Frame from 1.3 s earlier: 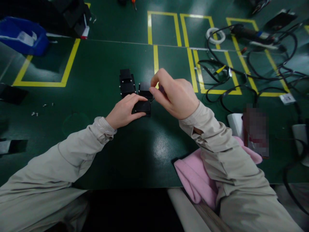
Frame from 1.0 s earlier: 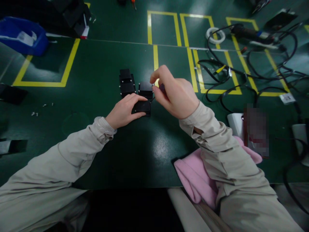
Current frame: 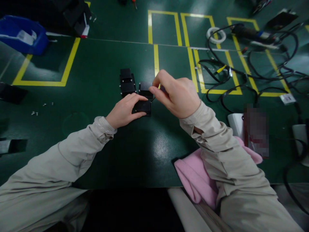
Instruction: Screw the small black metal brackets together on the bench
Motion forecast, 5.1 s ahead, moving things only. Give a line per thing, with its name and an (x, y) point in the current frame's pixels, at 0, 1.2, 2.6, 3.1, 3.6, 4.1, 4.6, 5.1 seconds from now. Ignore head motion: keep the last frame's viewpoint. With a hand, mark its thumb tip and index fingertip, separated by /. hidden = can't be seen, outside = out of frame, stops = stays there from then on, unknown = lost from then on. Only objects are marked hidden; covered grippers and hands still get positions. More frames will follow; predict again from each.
small screwdriver: (160, 92) (161, 91) (161, 91) (161, 90) (159, 91) (162, 94) (165, 95) (166, 96)
left hand: (145, 113)/(146, 101) (145, 113)/(147, 101) (145, 113)/(147, 101) (143, 112)/(147, 99) (142, 113)/(145, 103) (138, 112)/(144, 103) (139, 112)/(145, 104) (144, 111)/(146, 106)
right hand: (150, 86)/(152, 84) (153, 85)/(152, 81) (153, 84)/(151, 80) (151, 86)/(151, 82) (151, 87)/(151, 84) (159, 86)/(161, 90) (166, 85)/(169, 91) (169, 83)/(170, 90)

